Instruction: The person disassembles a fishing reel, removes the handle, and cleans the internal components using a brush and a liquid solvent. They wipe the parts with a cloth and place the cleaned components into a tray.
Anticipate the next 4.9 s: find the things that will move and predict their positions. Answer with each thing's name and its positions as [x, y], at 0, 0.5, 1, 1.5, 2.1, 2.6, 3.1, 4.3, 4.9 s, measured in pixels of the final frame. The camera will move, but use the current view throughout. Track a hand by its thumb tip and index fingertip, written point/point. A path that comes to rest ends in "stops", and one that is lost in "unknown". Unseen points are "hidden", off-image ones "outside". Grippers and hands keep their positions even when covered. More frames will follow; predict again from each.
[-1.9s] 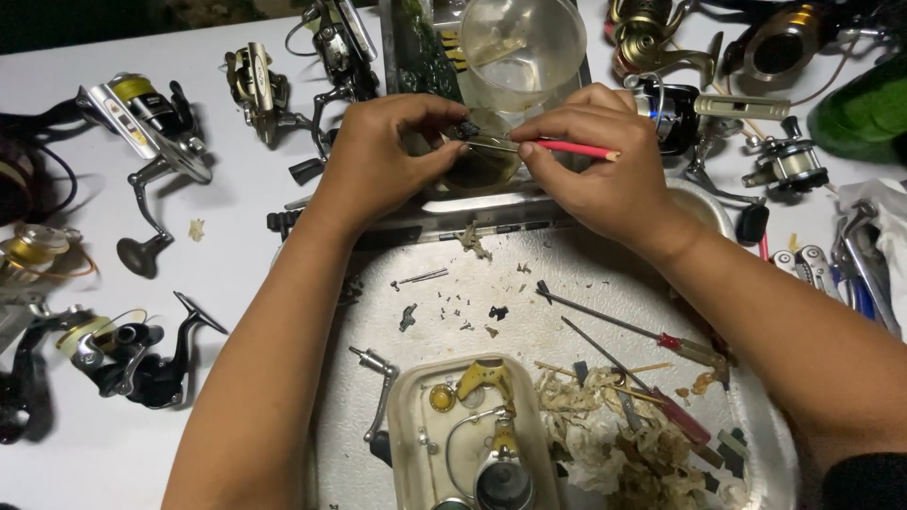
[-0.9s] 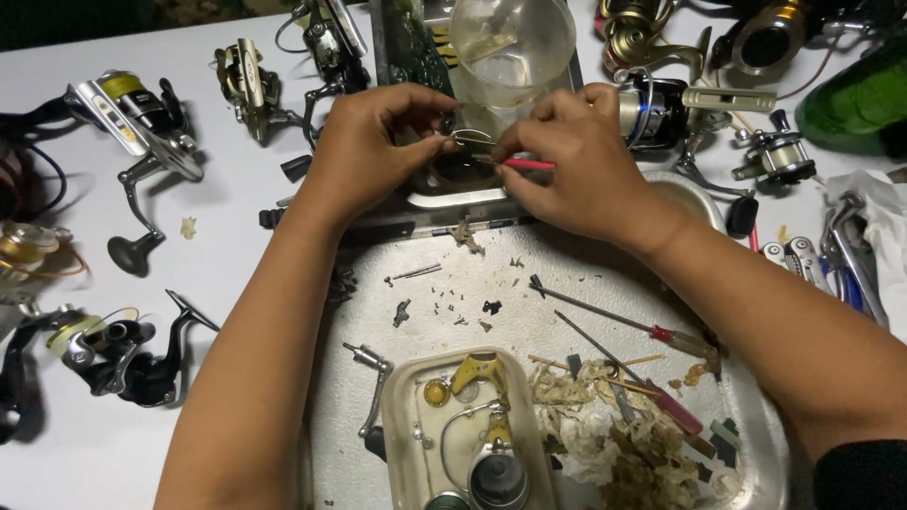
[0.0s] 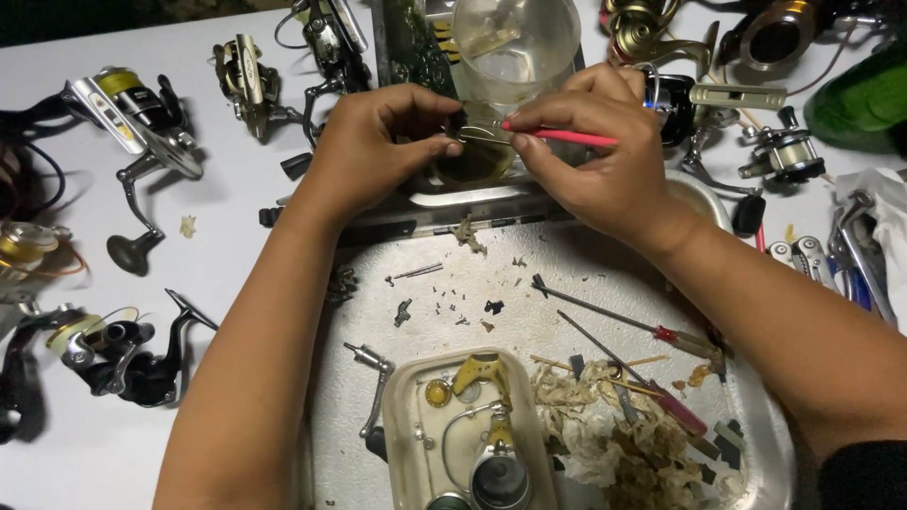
right hand: [515, 136]/[513, 124] [514, 153]/[512, 146] [516, 144]/[513, 143] [524, 130]/[516, 127] [515, 147]/[511, 139] [517, 124]/[514, 111] [514, 149]/[509, 139] [509, 145]/[506, 127] [516, 144]/[513, 135]

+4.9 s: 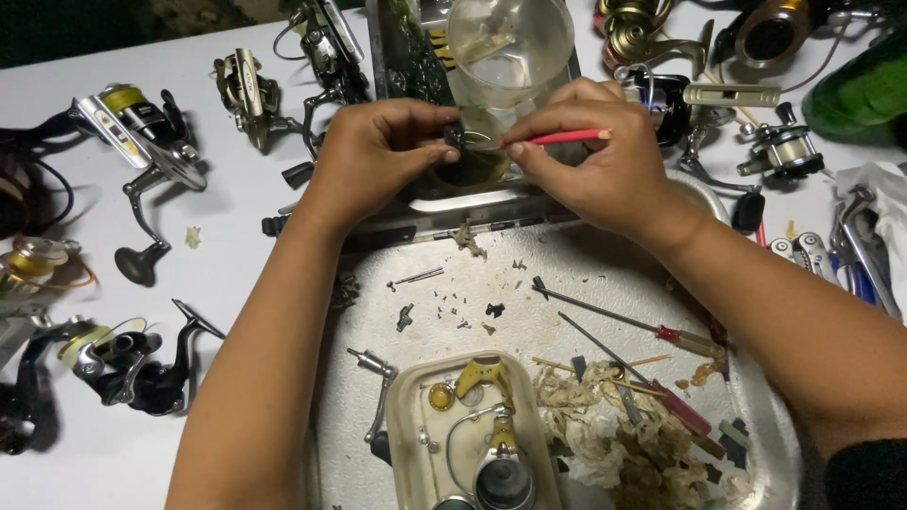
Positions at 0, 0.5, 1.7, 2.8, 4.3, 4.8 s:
small dark reel gear: [453, 135] [452, 129] [451, 124] [453, 113] [450, 122] [447, 117]
left hand: [454, 157]/[456, 118] [460, 160]/[459, 124] [448, 148]/[451, 105] [441, 130]/[441, 99] [441, 137]/[448, 111] [442, 132]/[446, 100]
right hand: [512, 150]/[509, 141] [509, 134]/[507, 120] [517, 126]/[517, 118] [520, 132]/[516, 124] [506, 146]/[503, 131] [511, 146]/[504, 135]

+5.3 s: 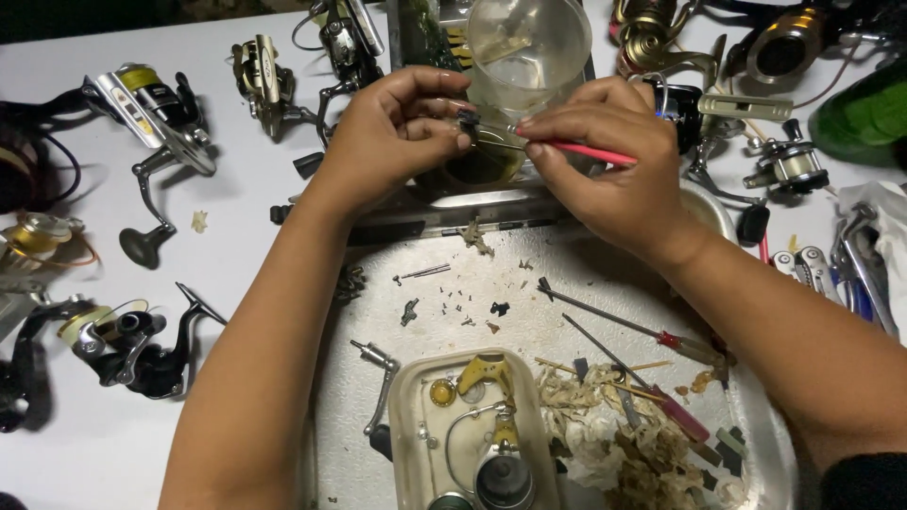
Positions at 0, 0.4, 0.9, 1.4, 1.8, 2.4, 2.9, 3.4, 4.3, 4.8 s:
red-handled small brush: [557, 143] [562, 126] [556, 145] [553, 144] [557, 155] [543, 163] [545, 160] [555, 156] [545, 146] [528, 152]
small dark reel gear: [466, 122] [471, 120] [469, 132] [476, 130] [478, 142] [469, 145] [472, 143] [478, 142] [459, 122] [461, 119]
left hand: [466, 147]/[466, 85] [469, 146]/[464, 82] [471, 155]/[483, 78] [472, 160]/[483, 62] [475, 161]/[477, 59] [461, 161]/[482, 65] [470, 162]/[484, 67] [475, 161]/[486, 66] [462, 140]/[473, 99] [466, 136]/[470, 97]
right hand: [528, 141]/[525, 131] [543, 127]/[540, 119] [537, 144]/[532, 141] [530, 143]/[526, 132] [531, 151]/[528, 152] [518, 166]/[511, 163] [525, 160]/[522, 159] [534, 157]/[529, 156] [528, 160]/[532, 147] [509, 165]/[517, 152]

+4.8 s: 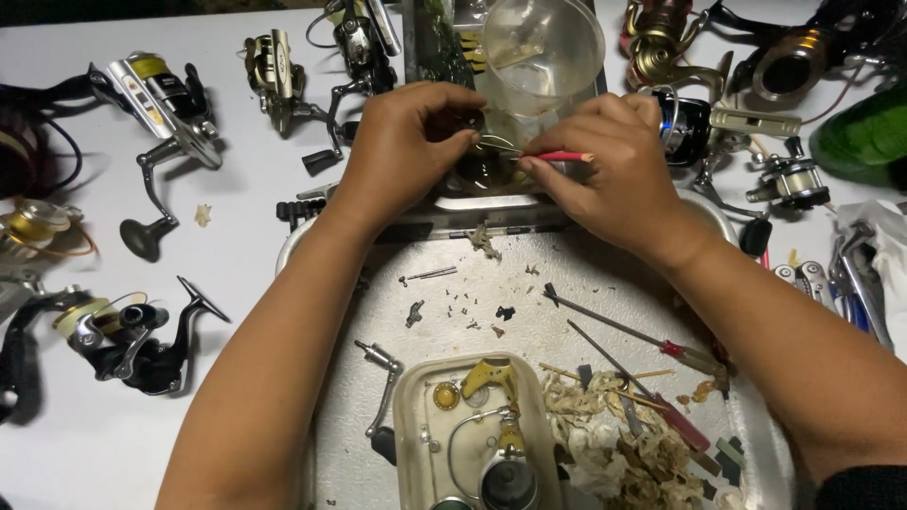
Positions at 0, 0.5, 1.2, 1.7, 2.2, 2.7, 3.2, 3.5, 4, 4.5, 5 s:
red-handled small brush: [540, 156] [575, 133] [570, 137] [569, 130] [561, 146] [566, 147] [568, 153] [571, 153] [575, 142] [579, 132] [588, 115]
small dark reel gear: [475, 120] [477, 116] [481, 116] [481, 120] [484, 125] [485, 126] [488, 130] [490, 131] [493, 133] [493, 135] [491, 117]
left hand: [478, 138]/[485, 100] [483, 134]/[488, 93] [487, 141]/[482, 103] [487, 143]/[484, 101] [489, 147]/[491, 105] [490, 145]/[492, 104] [492, 151]/[493, 110] [494, 154]/[495, 114] [498, 158]/[497, 120] [499, 159]/[496, 123] [489, 133]/[497, 101]
right hand: [521, 169]/[529, 156] [548, 138]/[556, 127] [549, 144]/[552, 134] [548, 135]/[551, 121] [538, 147]/[537, 134] [540, 152]/[541, 140] [546, 150]/[544, 144] [546, 153]/[541, 146] [554, 144]/[555, 139] [554, 135]/[557, 128] [571, 114]/[571, 107]

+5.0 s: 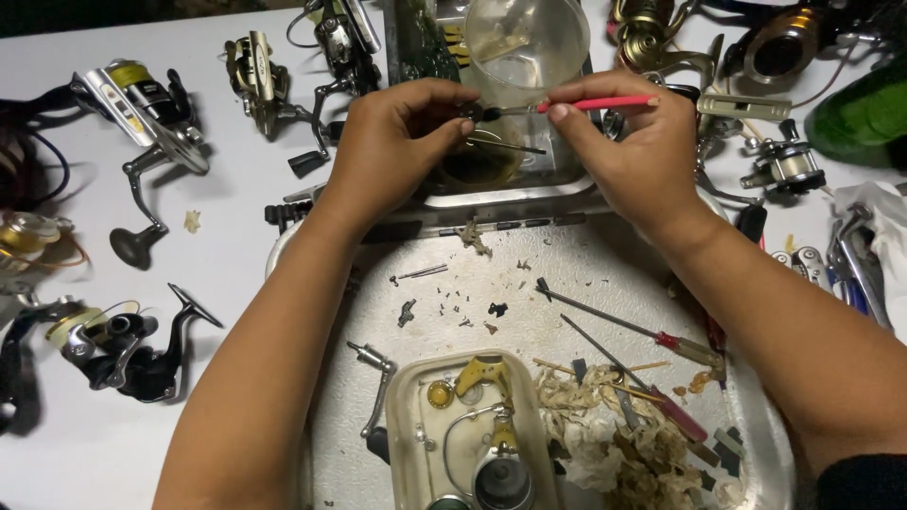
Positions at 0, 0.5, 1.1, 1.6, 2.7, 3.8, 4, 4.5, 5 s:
red-handled small brush: [570, 106] [565, 126] [573, 112] [566, 126] [567, 137] [579, 126] [580, 122] [580, 105] [588, 112]
left hand: [471, 128]/[478, 95] [479, 117]/[482, 87] [476, 140]/[483, 100] [472, 134]/[478, 95] [474, 143]/[478, 104] stops
right hand: [552, 106]/[551, 98] [537, 132]/[539, 122] [551, 116]/[554, 106] [544, 129]/[546, 124] [535, 141]/[534, 139] [549, 125]/[549, 125] [540, 126]/[543, 117] [554, 106]/[552, 95] [552, 113]/[551, 112]

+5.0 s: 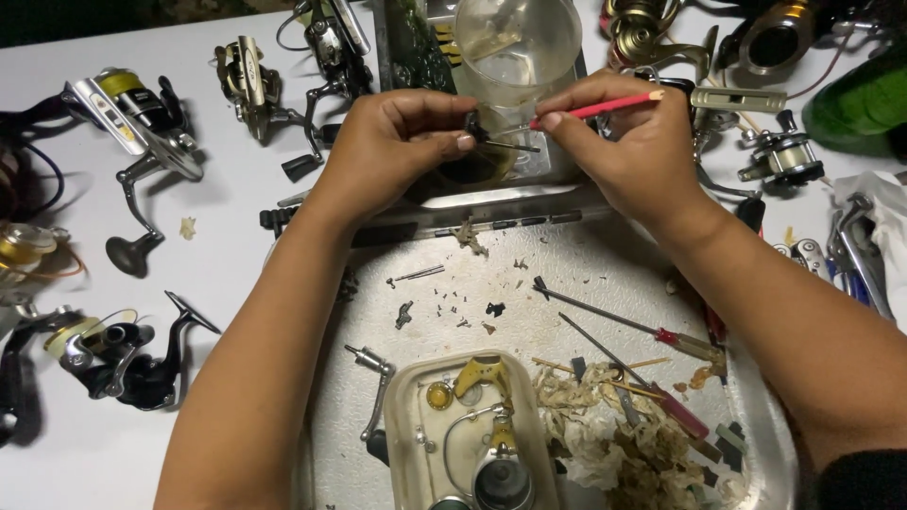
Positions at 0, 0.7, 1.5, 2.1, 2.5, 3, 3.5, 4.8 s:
red-handled small brush: [580, 112] [568, 129] [571, 117] [552, 139] [564, 96] [536, 166] [551, 173] [513, 142]
small dark reel gear: [472, 125] [471, 124] [463, 112] [463, 125] [466, 117] [471, 122] [468, 126] [452, 102]
left hand: [470, 146]/[475, 105] [470, 143]/[472, 106] [457, 132]/[464, 91] [457, 136]/[479, 112] [458, 129]/[454, 34] [462, 130]/[474, 81] [453, 136]/[479, 120] [449, 107]/[458, 79]
right hand: [544, 113]/[543, 113] [533, 130]/[531, 124] [551, 113]/[551, 114] [535, 138]/[534, 140] [530, 110]/[531, 106] [510, 182]/[509, 175] [527, 189]/[526, 172] [529, 172]/[508, 149]

